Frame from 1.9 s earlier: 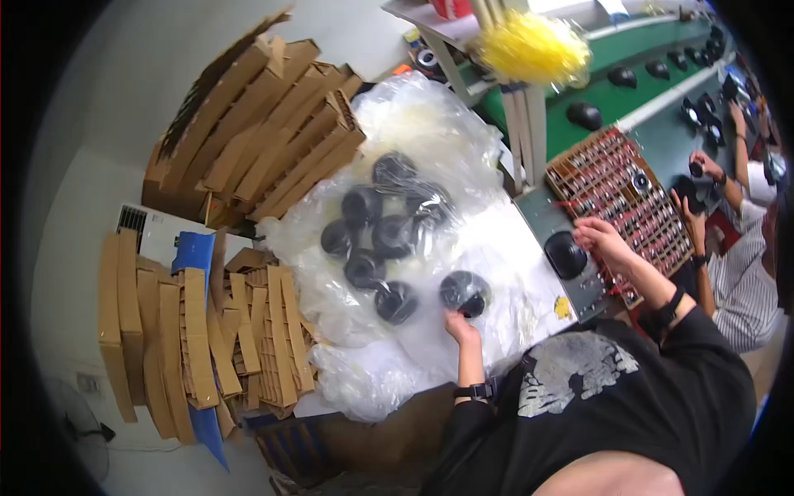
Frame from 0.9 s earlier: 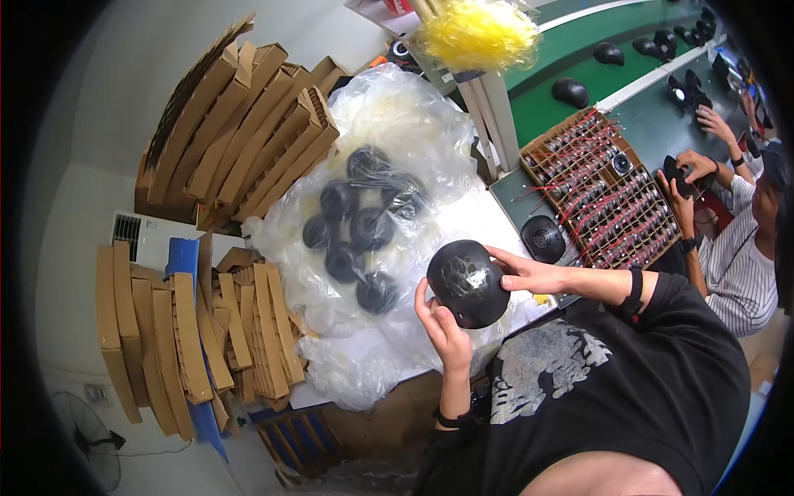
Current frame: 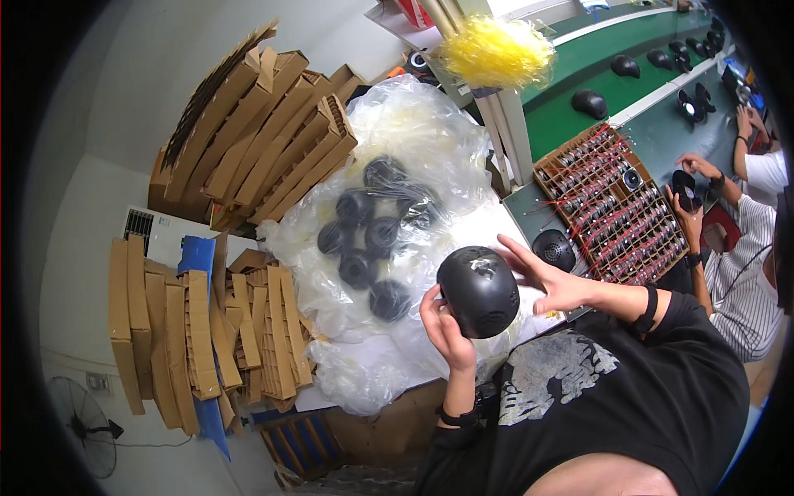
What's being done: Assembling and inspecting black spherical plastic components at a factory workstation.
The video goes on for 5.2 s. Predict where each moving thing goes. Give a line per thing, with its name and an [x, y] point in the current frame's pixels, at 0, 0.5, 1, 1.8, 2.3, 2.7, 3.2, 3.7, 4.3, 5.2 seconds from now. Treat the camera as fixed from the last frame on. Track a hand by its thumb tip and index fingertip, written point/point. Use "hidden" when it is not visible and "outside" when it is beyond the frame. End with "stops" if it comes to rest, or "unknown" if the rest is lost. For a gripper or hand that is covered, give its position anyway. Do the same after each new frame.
black spherical plastic shell: [478, 291] [482, 288] [476, 287] [469, 283] [471, 280] [477, 268] [478, 290] [471, 287] [455, 276] [454, 265]
left hand: [440, 316]/[438, 286] [443, 311]/[432, 283] [440, 310]/[431, 286] [435, 301]/[429, 279] [445, 296]/[430, 276] [477, 271]/[450, 256] [458, 300]/[442, 275] [453, 305]/[432, 279] [470, 294]/[426, 281] [475, 275]/[435, 266]
right hand: [531, 330]/[506, 234] [518, 332]/[502, 253] [513, 301]/[513, 288] [508, 292]/[512, 285] [501, 306]/[517, 285] [509, 278]/[529, 292] [526, 57]/[543, 63] [511, 308]/[509, 292] [500, 290]/[505, 286] [502, 278]/[506, 272]

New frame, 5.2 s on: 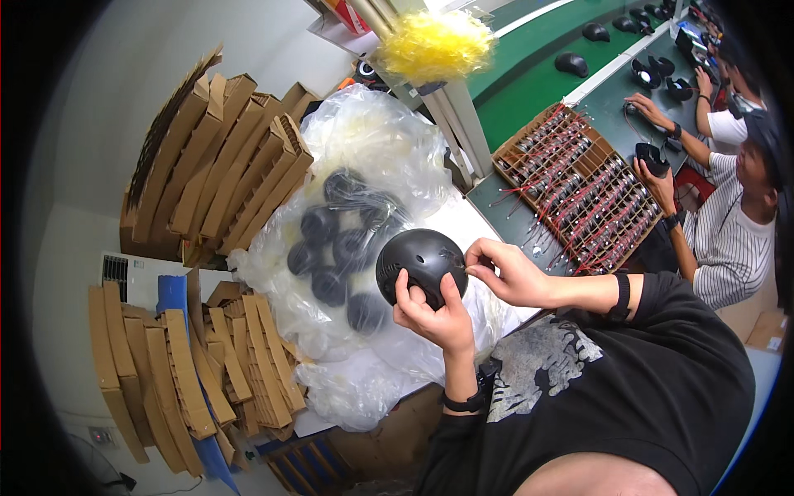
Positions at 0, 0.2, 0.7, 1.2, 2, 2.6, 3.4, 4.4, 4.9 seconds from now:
black spherical plastic shell: [421, 268] [415, 265] [419, 280] [431, 287] [462, 261] [521, 226] [529, 238] stops
black plastic half shell: hidden hidden hidden hidden [524, 257] [577, 241] [534, 174] [538, 110] [538, 90]
left hand: [444, 275]/[401, 272] [445, 266]/[406, 264] [425, 290]/[388, 281] [427, 302]/[390, 285] [416, 250]/[443, 232] [492, 210]/[509, 205] [522, 206]/[511, 206] [511, 245]/[500, 229] [430, 323]/[421, 322]
right hand: [472, 274]/[476, 267] [475, 274]/[471, 259] [478, 90]/[481, 75] [472, 62]/[499, 55] [531, 238]/[509, 236] [603, 224]/[582, 230] [543, 146]/[533, 145] [530, 95]/[526, 102] [517, 206]/[512, 210]

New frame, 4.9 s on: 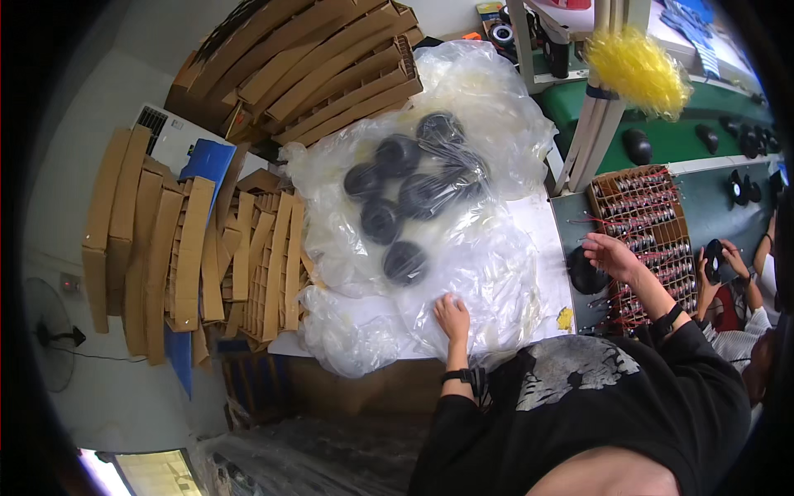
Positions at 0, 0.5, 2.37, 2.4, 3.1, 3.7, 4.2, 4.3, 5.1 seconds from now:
black spherical plastic shell: [404, 263] [403, 260] [527, 284] [527, 285] [540, 273] [533, 244] [561, 291] [567, 305] [602, 244]
left hand: [459, 300]/[451, 295] [425, 266]/[397, 255] [534, 323]/[512, 311] [535, 323]/[513, 312] [527, 301]/[499, 273] [516, 233]/[504, 218] [529, 295]/[514, 253] [534, 307]/[523, 259] [535, 272]/[536, 298]
right hand: [597, 235]/[590, 236] [608, 257]/[600, 255] [570, 286]/[570, 288] [570, 286]/[570, 288] [568, 275]/[576, 283] [623, 277]/[642, 286] [643, 124]/[667, 118] [624, 254]/[631, 195] [618, 228]/[598, 224]

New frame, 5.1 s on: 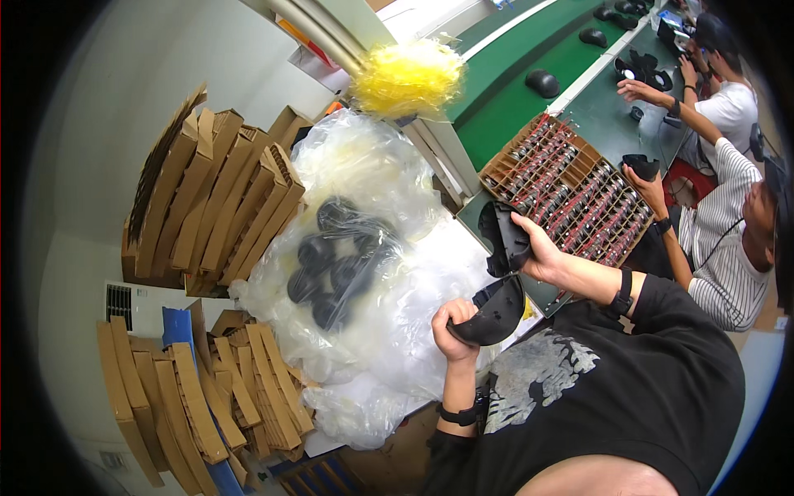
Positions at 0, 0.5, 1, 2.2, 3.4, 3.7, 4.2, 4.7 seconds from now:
black spherical plastic shell: [502, 238] [545, 199] [552, 204] stops
black spherical plastic shell: [351, 275] [351, 275] [351, 275] [351, 275] [373, 277] [413, 324] [419, 360] [420, 345]
black plastic half shell: [490, 314] [424, 319] [353, 344] [514, 175] [526, 111] [527, 101] stops
left hand: [438, 308]/[454, 327] [389, 314]/[396, 307] [335, 358]/[337, 336] [440, 341]/[444, 333] [405, 294]/[380, 295] [427, 314]/[415, 320] [424, 368]/[421, 362] [464, 360]/[441, 357]
right hand: [513, 213]/[493, 221] [537, 213]/[543, 173] [472, 232]/[476, 229] [506, 184]/[513, 169] [512, 133]/[514, 126] [487, 272]/[479, 262] [470, 351]/[443, 317] [458, 311]/[478, 308]

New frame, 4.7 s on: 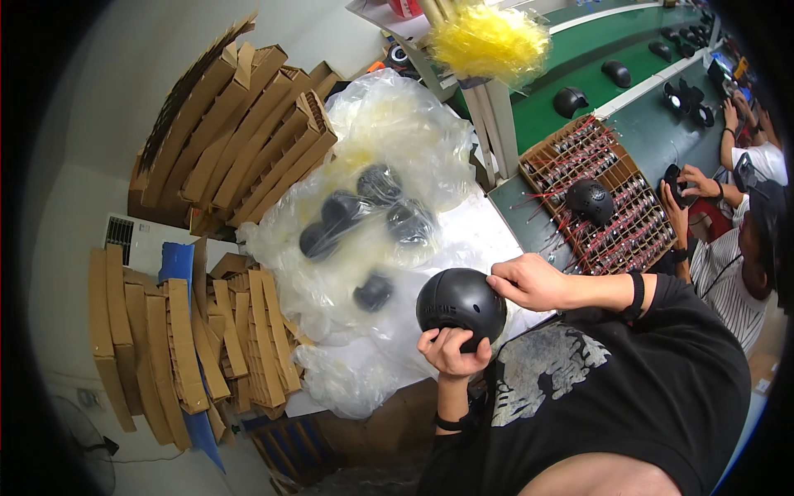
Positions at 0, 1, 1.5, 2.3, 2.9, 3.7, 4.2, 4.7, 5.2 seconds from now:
black spherical plastic shell: [460, 309] [480, 275] [507, 326] [496, 216] [548, 254] stops
black plastic half shell: hidden hidden hidden [590, 251] [612, 216] [603, 89] [545, 90] [550, 96] [556, 102]
left hand: [488, 335]/[465, 329] [455, 287]/[432, 259] [445, 312]/[458, 268] [460, 214]/[474, 200] [529, 230]/[518, 225] [574, 222]/[567, 213] [514, 71]/[441, 44] [489, 321]/[481, 311] [397, 294]/[379, 281]
right hand: [491, 283]/[509, 284] [530, 36]/[546, 47] [549, 342]/[484, 277] [598, 244]/[573, 248] [625, 211]/[602, 217] [610, 86]/[595, 91] [555, 82]/[549, 92] [538, 101]/[535, 105] [552, 166]/[548, 159]

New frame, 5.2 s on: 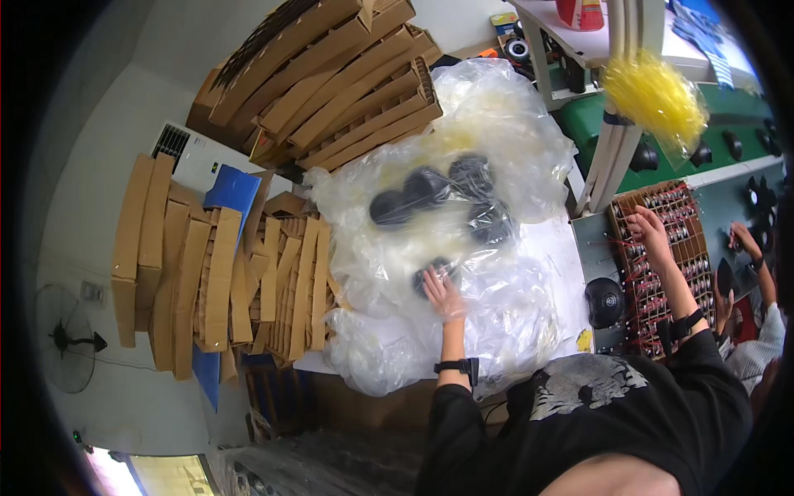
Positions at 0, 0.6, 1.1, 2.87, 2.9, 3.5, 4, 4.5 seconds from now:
black spherical plastic shell: [434, 278] [522, 345] [596, 299] [584, 321] [584, 321] [603, 323] [597, 306] [545, 307]
left hand: [453, 285]/[441, 267] [512, 350]/[496, 310] [538, 326]/[516, 294] [551, 295]/[548, 275] [548, 296]/[547, 275] [570, 302]/[562, 270] [588, 327]/[549, 269] [546, 320]/[501, 276]
right hand: [640, 215]/[636, 206] [583, 328]/[576, 279] [572, 342]/[611, 256] [581, 324]/[581, 320] [589, 311]/[588, 311] [619, 314]/[612, 319] [654, 257]/[650, 273] [742, 189]/[734, 183]

